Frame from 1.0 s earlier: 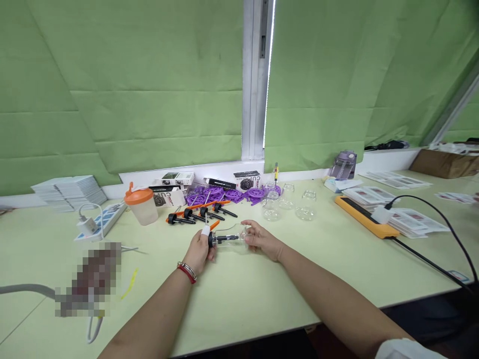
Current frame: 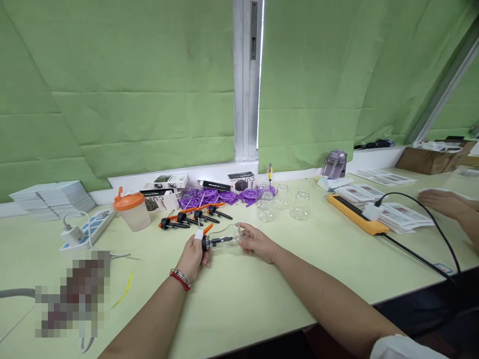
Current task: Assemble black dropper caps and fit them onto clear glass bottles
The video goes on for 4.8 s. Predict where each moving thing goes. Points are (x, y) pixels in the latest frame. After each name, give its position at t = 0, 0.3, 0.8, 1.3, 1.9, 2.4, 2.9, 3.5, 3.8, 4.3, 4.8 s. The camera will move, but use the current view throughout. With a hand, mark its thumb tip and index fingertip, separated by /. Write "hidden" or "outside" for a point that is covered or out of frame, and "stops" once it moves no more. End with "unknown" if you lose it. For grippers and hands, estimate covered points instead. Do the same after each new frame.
black dropper cap with orange lever: (208, 242) (208, 242) (208, 242) (208, 241) (208, 243) (209, 242) (211, 241) (185, 226) (139, 225) stops
clear glass bottle: (230, 240) (230, 240) (229, 240) (230, 241) (230, 242) (231, 242) (232, 242) (210, 243) (148, 245) stops
left hand: (202, 228)/(207, 241) (203, 228)/(208, 240) (203, 229)/(207, 240) (203, 228)/(207, 241) (204, 230)/(207, 242) (205, 231)/(208, 242) (206, 229)/(209, 242) (204, 232)/(199, 226) (153, 231)/(137, 224) (152, 236)/(141, 228) (150, 231)/(120, 224)
right hand: (237, 241)/(235, 225) (238, 240)/(234, 227) (239, 244)/(235, 224) (239, 245)/(236, 226) (238, 239)/(234, 230) (239, 232)/(240, 239) (240, 229)/(239, 237) (232, 236)/(224, 245) (230, 236)/(224, 245) (230, 236)/(225, 248) (225, 233)/(225, 223)

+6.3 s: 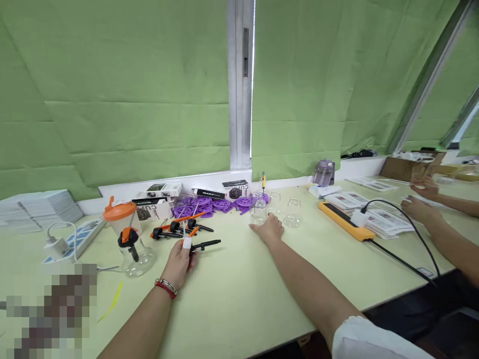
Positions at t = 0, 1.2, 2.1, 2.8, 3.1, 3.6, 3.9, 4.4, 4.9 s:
clear glass bottle: (259, 213) (227, 243) (223, 246) (222, 247) (220, 245) stops
left hand: (191, 236)/(192, 245) (194, 234)/(196, 243) (201, 239)/(204, 246) (201, 239)/(203, 246) (197, 237)/(199, 246) stops
right hand: (252, 224)/(269, 213) (241, 251)/(229, 230) (234, 257)/(225, 229) (228, 239)/(229, 229) (227, 250)/(226, 231) (230, 235)/(226, 232) (231, 239)/(227, 226) stops

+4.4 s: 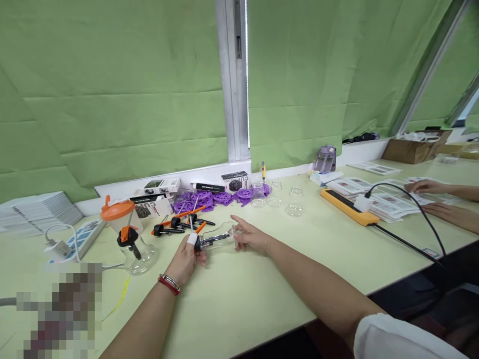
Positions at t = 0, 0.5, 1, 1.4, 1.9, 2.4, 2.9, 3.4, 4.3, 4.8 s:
right hand: (231, 235)/(229, 218) (232, 233)/(229, 218) (231, 234)/(229, 220) (231, 234)/(227, 223) (231, 227)/(226, 225) (232, 228)/(226, 222) (229, 231)/(225, 226) (230, 233)/(225, 224) (231, 243)/(227, 217) (230, 241)/(226, 217)

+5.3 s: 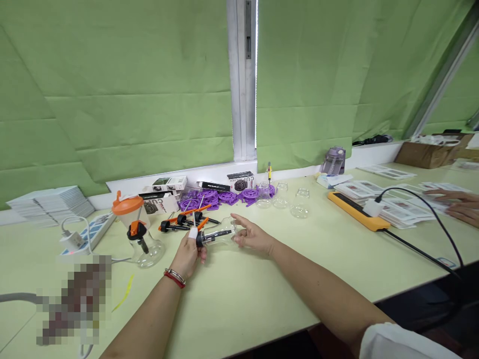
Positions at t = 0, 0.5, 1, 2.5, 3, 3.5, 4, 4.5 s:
black dropper cap with orange lever: (201, 239) (202, 240) (199, 239) (203, 239) (197, 229) (170, 226) (166, 224) (166, 225)
clear glass bottle: (224, 233) (226, 236) (223, 233) (227, 237) (224, 237) (183, 242) (178, 242) (172, 244)
black dropper cap with orange lever: (201, 217) (201, 217) (201, 217) (201, 217) (201, 217) (201, 217) (201, 218) (208, 242)
left hand: (198, 227)/(202, 236) (199, 227)/(203, 237) (196, 225)/(203, 237) (200, 228)/(203, 237) (211, 235)/(203, 225) (181, 227)/(166, 223) (178, 228)/(156, 216) (204, 229)/(200, 228)
right hand: (234, 240)/(232, 214) (234, 231)/(230, 222) (235, 240)/(230, 215) (237, 227)/(233, 230) (233, 229)/(226, 233) (220, 235)/(219, 224) (216, 223)/(214, 226) (228, 239)/(224, 241)

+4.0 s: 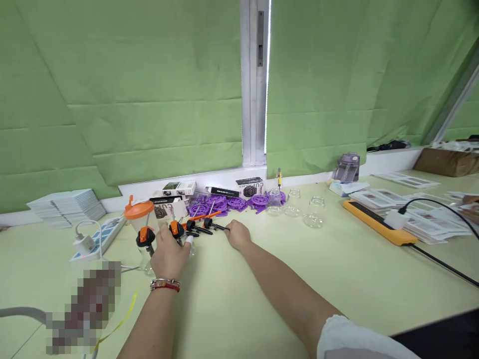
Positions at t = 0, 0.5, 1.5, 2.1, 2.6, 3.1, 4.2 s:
black dropper cap with orange lever: (211, 224) (219, 251) (225, 249) (216, 251) (212, 251) (218, 255) (221, 255)
clear glass bottle: (274, 203) (274, 203) (272, 202) (256, 229) (254, 236) (240, 250) (244, 254)
left hand: (189, 235)/(167, 222) (215, 237)/(210, 235) (225, 241)/(217, 247) (211, 235)/(212, 244) (205, 234)/(207, 243) (216, 236)/(217, 244) (217, 238)/(222, 245)
right hand: (225, 230)/(223, 233) (239, 248)/(234, 250) (266, 211)/(279, 200) (271, 236)/(260, 217) (274, 241)/(258, 223) (257, 255)/(240, 236) (249, 253)/(248, 236)

